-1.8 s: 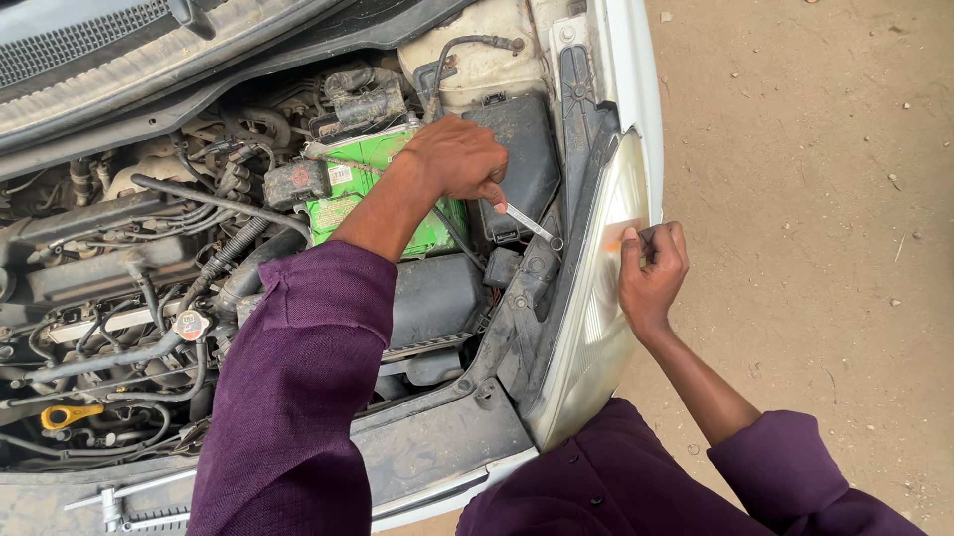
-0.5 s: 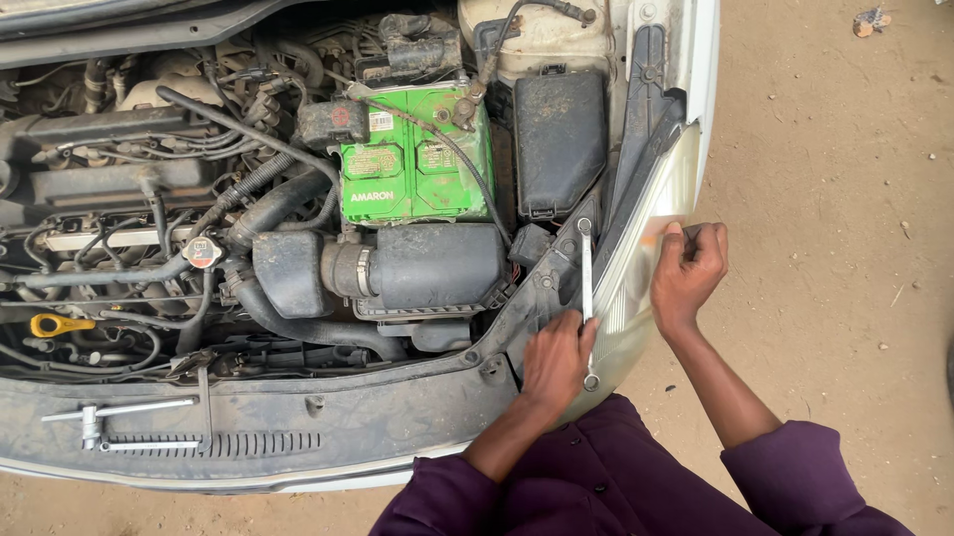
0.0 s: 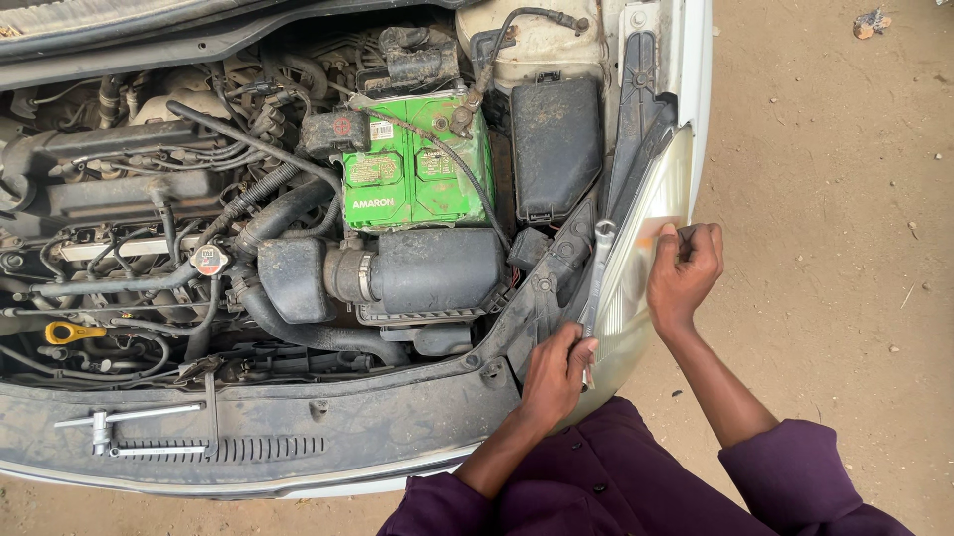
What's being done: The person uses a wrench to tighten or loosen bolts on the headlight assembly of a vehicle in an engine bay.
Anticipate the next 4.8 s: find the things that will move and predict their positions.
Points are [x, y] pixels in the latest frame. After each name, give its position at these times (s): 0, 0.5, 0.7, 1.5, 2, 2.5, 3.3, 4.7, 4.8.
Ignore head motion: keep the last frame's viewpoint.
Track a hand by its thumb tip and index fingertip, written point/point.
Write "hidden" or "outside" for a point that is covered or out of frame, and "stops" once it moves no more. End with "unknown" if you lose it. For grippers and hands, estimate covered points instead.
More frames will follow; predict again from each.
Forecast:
silver ring wrench: [593, 298] [519, 223] [540, 211] [542, 188] [543, 192] [545, 187] [547, 183] [563, 258] [548, 246]
left hand: [593, 337]/[585, 347] [487, 229]/[486, 235] [517, 211]/[478, 214] [524, 180]/[500, 154] [532, 184]/[506, 158] [526, 177]/[504, 153] [535, 169]/[516, 141] [548, 289]/[532, 313] [524, 272]/[501, 294]

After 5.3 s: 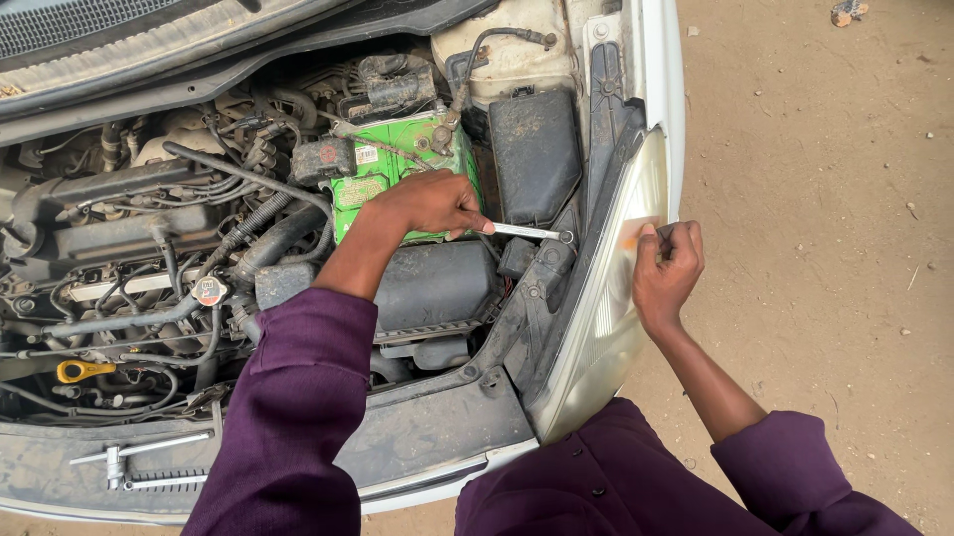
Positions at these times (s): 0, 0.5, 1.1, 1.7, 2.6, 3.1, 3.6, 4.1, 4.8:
silver ring wrench: [514, 229] [518, 201] [539, 185] [546, 181] [514, 225] [559, 293] [501, 220] [521, 201] [537, 190]
left hand: [491, 235]/[449, 237] [496, 190]/[475, 173] [531, 172]/[519, 139] [539, 166]/[531, 135] [490, 221]/[450, 221] [563, 326]/[552, 353] [474, 250]/[459, 241] [491, 174]/[489, 187] [517, 157]/[516, 170]

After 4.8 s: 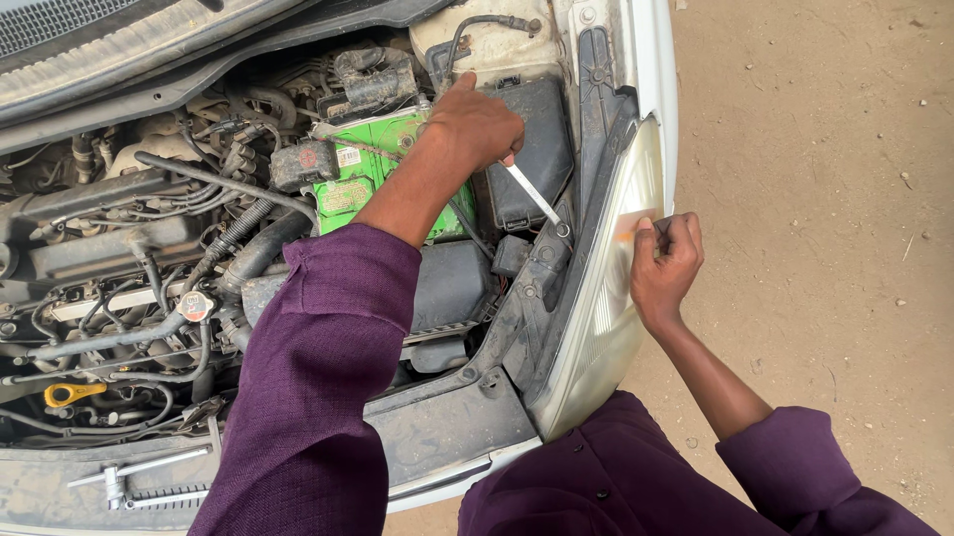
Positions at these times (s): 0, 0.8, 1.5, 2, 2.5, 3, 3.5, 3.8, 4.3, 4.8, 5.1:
silver ring wrench: [526, 186] [530, 181] [515, 266] [573, 302] [548, 267] [494, 228] [505, 211] [505, 214] [548, 286] [541, 260] [514, 252]
left hand: [503, 152]/[503, 165] [512, 143]/[507, 159] [475, 291]/[487, 290] [579, 322]/[591, 340] [534, 296]/[530, 318] [477, 232]/[450, 238] [487, 205]/[454, 187] [486, 206]/[455, 200] [549, 312]/[550, 339] [539, 297]/[534, 320] [487, 257]/[468, 261]

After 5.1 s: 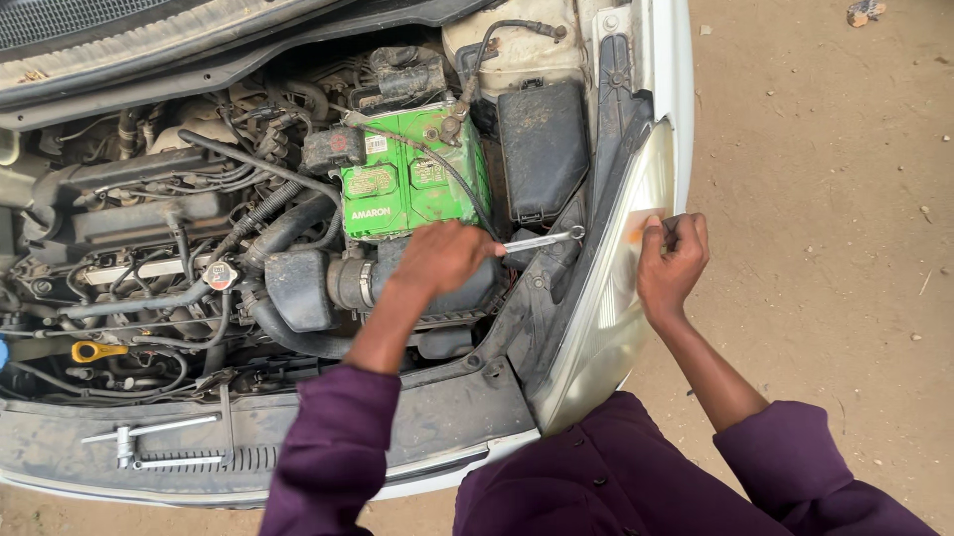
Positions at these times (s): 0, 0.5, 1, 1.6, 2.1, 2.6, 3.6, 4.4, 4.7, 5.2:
silver ring wrench: [526, 244] [525, 216] [533, 197] [541, 186] [552, 175] [517, 227] [544, 269] [522, 209] [527, 191] [545, 186]
left hand: [501, 247]/[482, 251] [507, 213]/[479, 205] [517, 180]/[495, 165] [532, 170]/[505, 150] [550, 151]/[533, 139] [496, 227]/[459, 233] [525, 294]/[508, 310] [500, 209]/[469, 201] [507, 178]/[488, 158] [534, 164]/[524, 145]

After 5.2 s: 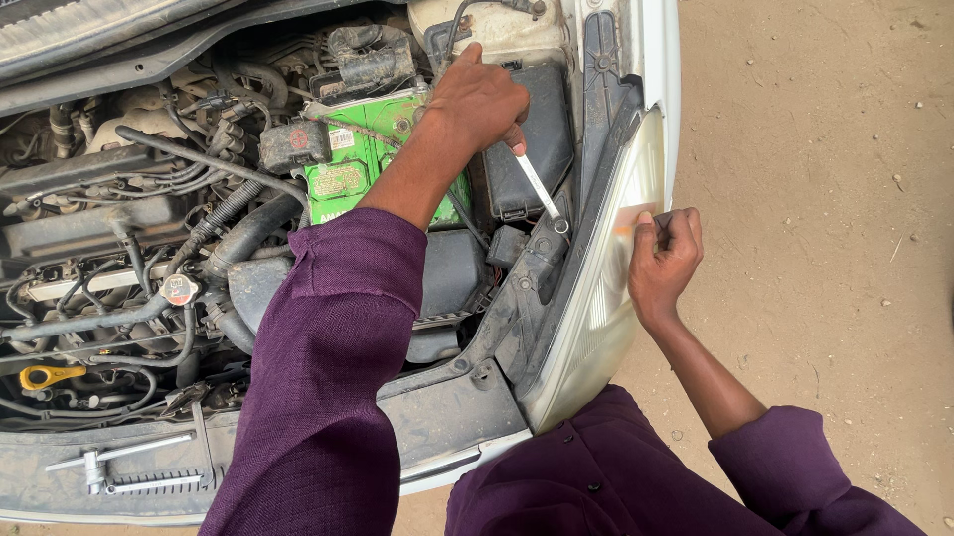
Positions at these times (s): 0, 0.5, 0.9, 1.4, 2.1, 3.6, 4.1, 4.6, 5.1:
silver ring wrench: [532, 177] [529, 171] [519, 180] [531, 276] [481, 224] [558, 182] [577, 182] [599, 210] [621, 225]
left hand: [520, 155]/[508, 132] [516, 150]/[500, 126] [505, 160]/[486, 140] [528, 315]/[507, 328] [471, 254]/[458, 235] [564, 227]/[553, 204] [563, 223]/[548, 212] [551, 223]/[547, 217] [562, 245]/[556, 216]
right hand: [646, 213]/[651, 238] [644, 213]/[651, 239] [645, 213]/[652, 239] [643, 211]/[649, 234] [642, 211]/[651, 237] [646, 215]/[653, 235] [647, 211]/[652, 234] [654, 212]/[653, 222] [686, 200]/[668, 213]

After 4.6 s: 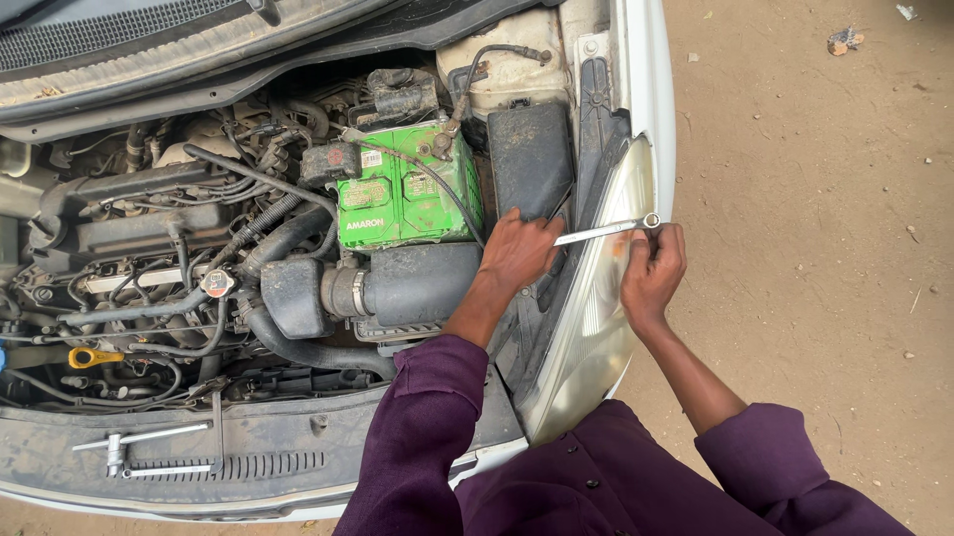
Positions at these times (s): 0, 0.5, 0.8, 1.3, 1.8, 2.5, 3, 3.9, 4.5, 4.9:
silver ring wrench: [595, 232] [611, 242] [657, 251] [686, 306] [663, 312] [661, 313] stops
left hand: [551, 243]/[548, 237] [560, 262]/[555, 236] [564, 296]/[559, 246] [560, 235]/[557, 231] [572, 243]/[558, 239] [567, 235]/[556, 251] [565, 230]/[555, 243] [565, 229]/[546, 245] [521, 225]/[520, 251] [529, 238]/[523, 260]
right hand: [640, 231]/[641, 241] [666, 218]/[652, 231] [761, 233]/[734, 240] [718, 218]/[688, 236] [677, 225]/[649, 245] [673, 226]/[644, 251] [668, 227]/[641, 251] stops

